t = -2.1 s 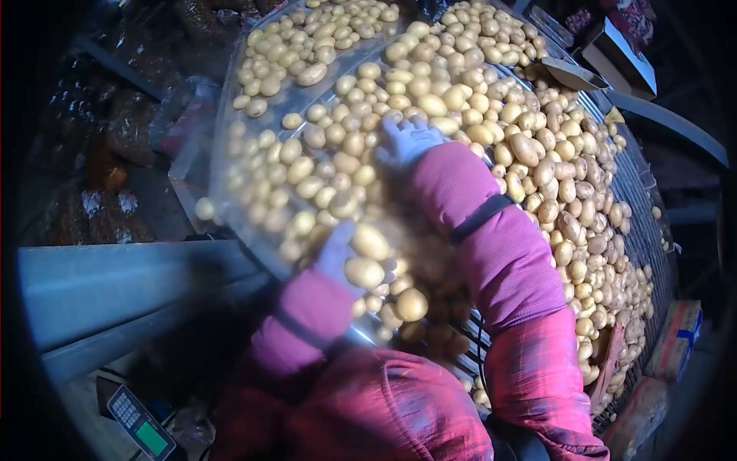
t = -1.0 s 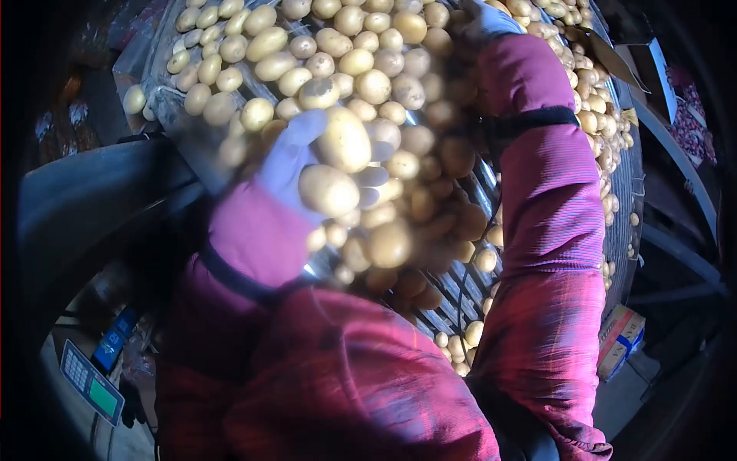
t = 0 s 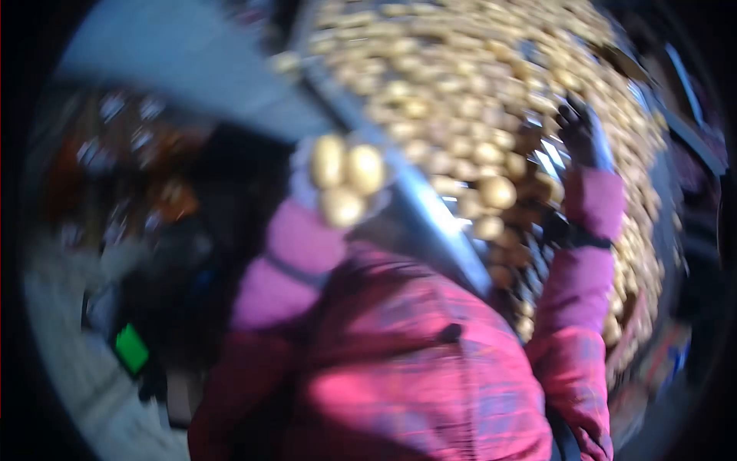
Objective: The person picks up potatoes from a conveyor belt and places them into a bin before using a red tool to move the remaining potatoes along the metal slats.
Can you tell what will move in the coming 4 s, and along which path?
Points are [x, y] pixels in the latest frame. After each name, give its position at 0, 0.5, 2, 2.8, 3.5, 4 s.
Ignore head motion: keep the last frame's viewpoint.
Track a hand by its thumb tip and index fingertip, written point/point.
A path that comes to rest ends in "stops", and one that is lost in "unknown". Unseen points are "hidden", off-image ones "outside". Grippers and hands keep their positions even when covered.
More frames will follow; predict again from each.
handful of yellow potatoes: [344, 179] [210, 172] hidden hidden hidden hidden
left hand: [304, 135]/[359, 128] [175, 172]/[202, 152] unknown
right hand: [586, 109]/[569, 100] [538, 145]/[547, 123] [251, 280]/[226, 229] [278, 302]/[280, 285] [594, 85]/[568, 69] [562, 118]/[563, 116]

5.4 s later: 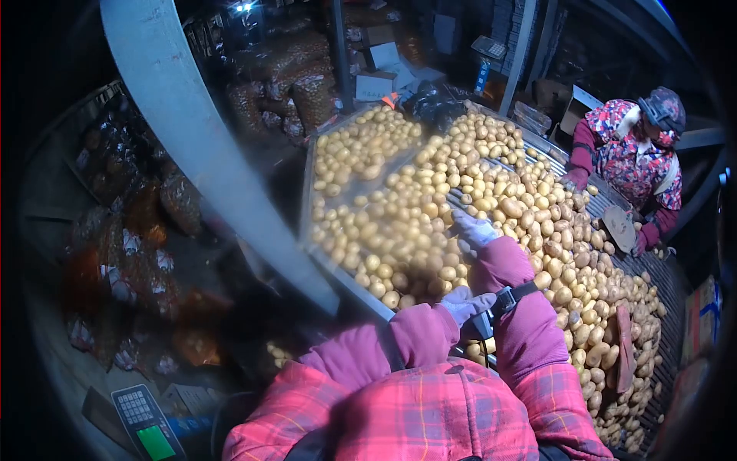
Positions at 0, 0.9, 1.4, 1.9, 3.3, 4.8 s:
left hand: [488, 294]/[483, 311] [484, 289]/[495, 304] [487, 278]/[495, 289] [458, 226]/[454, 202] [429, 153]/[425, 142] [368, 325]/[378, 320]
right hand: [469, 247]/[469, 239] [435, 234]/[445, 239] [469, 206]/[465, 207] [525, 238]/[528, 230] stops

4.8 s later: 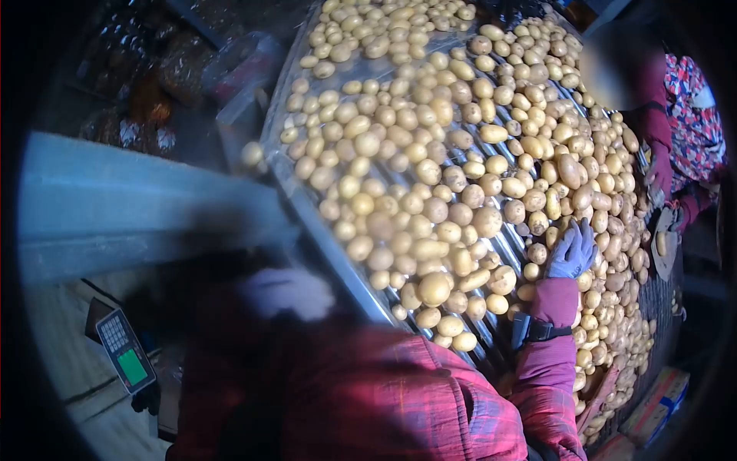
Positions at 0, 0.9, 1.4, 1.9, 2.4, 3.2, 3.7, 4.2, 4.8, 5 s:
handful of yellow potatoes: hidden hidden hidden hidden [462, 74] [396, 203] [387, 173] [392, 180] [376, 168] [383, 158]
left hand: [302, 305]/[322, 294] [484, 93]/[474, 74] [516, 105]/[519, 98] [550, 126]/[555, 110] [479, 91]/[470, 70] [409, 193]/[421, 182] [378, 142]/[409, 147] [379, 145]/[418, 162] [353, 137]/[404, 138] [362, 121]/[403, 117]
right hand: [570, 232]/[573, 221] [571, 229]/[578, 218] [571, 230]/[577, 219] [572, 228]/[577, 218] [571, 229]/[578, 219] [476, 96]/[491, 88] [440, 84]/[441, 84] [455, 55]/[457, 39] [453, 76]/[454, 84] [471, 116]/[475, 95]

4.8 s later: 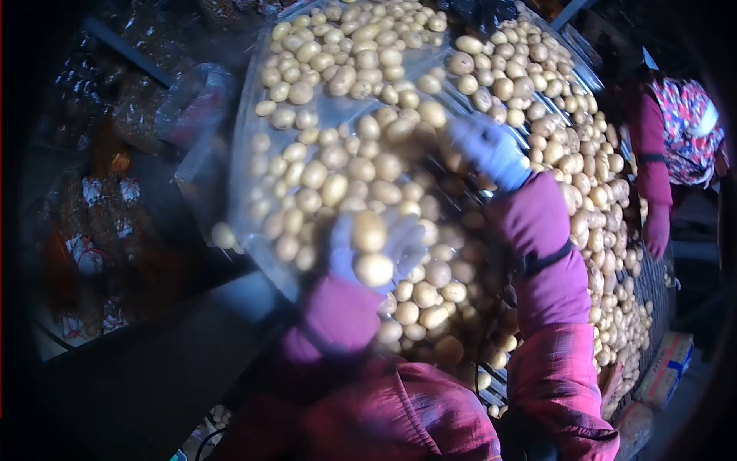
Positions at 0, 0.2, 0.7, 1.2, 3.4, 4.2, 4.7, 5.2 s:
handful of yellow potatoes: [371, 250] [384, 253] [391, 256] [385, 251] hidden hidden hidden hidden
left hand: [339, 218]/[397, 207] [351, 209]/[400, 197] [360, 215]/[410, 215] [371, 221]/[395, 210] [347, 283]/[353, 245] [364, 219]/[344, 175] [373, 219]/[352, 173] [459, 269]/[475, 256]
right hand: [450, 129]/[447, 132] [475, 178]/[476, 147] [418, 116]/[418, 96] [420, 167]/[412, 157] [479, 362]/[470, 339] [482, 233]/[480, 191] [519, 180]/[521, 161] [526, 191]/[519, 183]

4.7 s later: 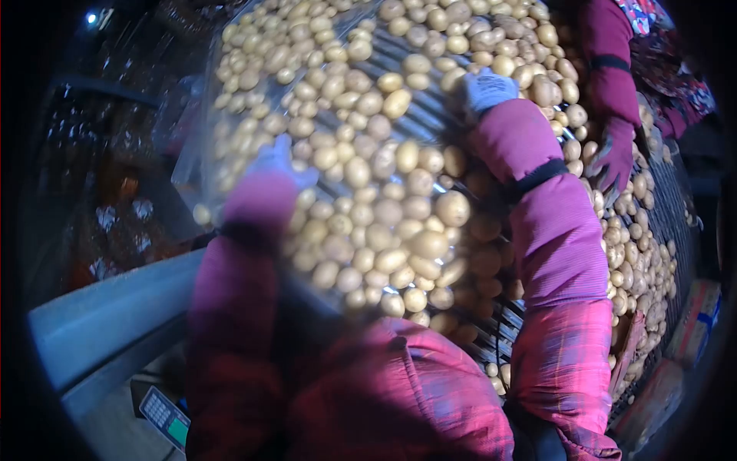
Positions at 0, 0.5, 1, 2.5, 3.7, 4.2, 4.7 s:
handful of yellow potatoes: hidden [364, 179] [369, 237] [358, 236] [349, 222] [347, 218] [270, 353]
left hand: [313, 169]/[289, 133] [380, 196]/[392, 179] [399, 250]/[400, 240] [382, 237]/[389, 207] [311, 197]/[365, 185] [326, 209]/[363, 194] [246, 326]/[286, 315]
right hand: [469, 103]/[468, 84] [443, 100]/[442, 97] [519, 133]/[527, 118] [443, 73]/[448, 60] [473, 99]/[471, 69] [363, 208]/[362, 160] [291, 372]/[261, 340]

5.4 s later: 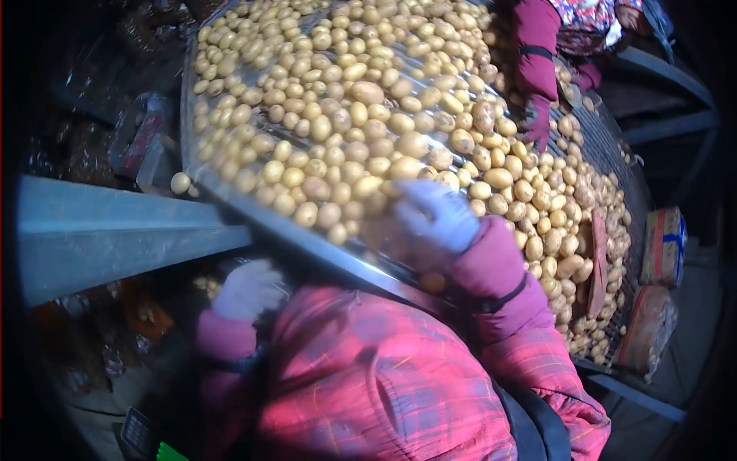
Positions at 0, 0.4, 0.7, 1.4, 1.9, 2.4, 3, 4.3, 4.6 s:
pair of yellow potatoes: hidden hidden hidden [384, 129] [354, 133] [321, 139] [305, 156] hidden hidden
large oblong tan potato: [366, 92] [366, 92] [366, 92] [366, 92] [366, 92] [366, 92] [364, 100] [210, 331] [224, 350]
round yellow potato: hidden hidden hidden hidden hidden hidden [391, 112] [290, 307] [205, 309]
left hand: [239, 273]/[265, 265] [380, 187]/[383, 169] [420, 159]/[430, 137] [321, 129]/[316, 122] [381, 148]/[374, 122] [315, 127]/[338, 121] [284, 137]/[317, 126] [190, 339]/[192, 326] [193, 347]/[200, 331]
right hand: [403, 213]/[398, 190] [445, 206]/[452, 179] [434, 198]/[435, 174] [425, 102]/[420, 89] [386, 141]/[387, 125] [368, 79]/[379, 65] [364, 79]/[354, 83] [258, 285]/[257, 295] [185, 287]/[192, 301]

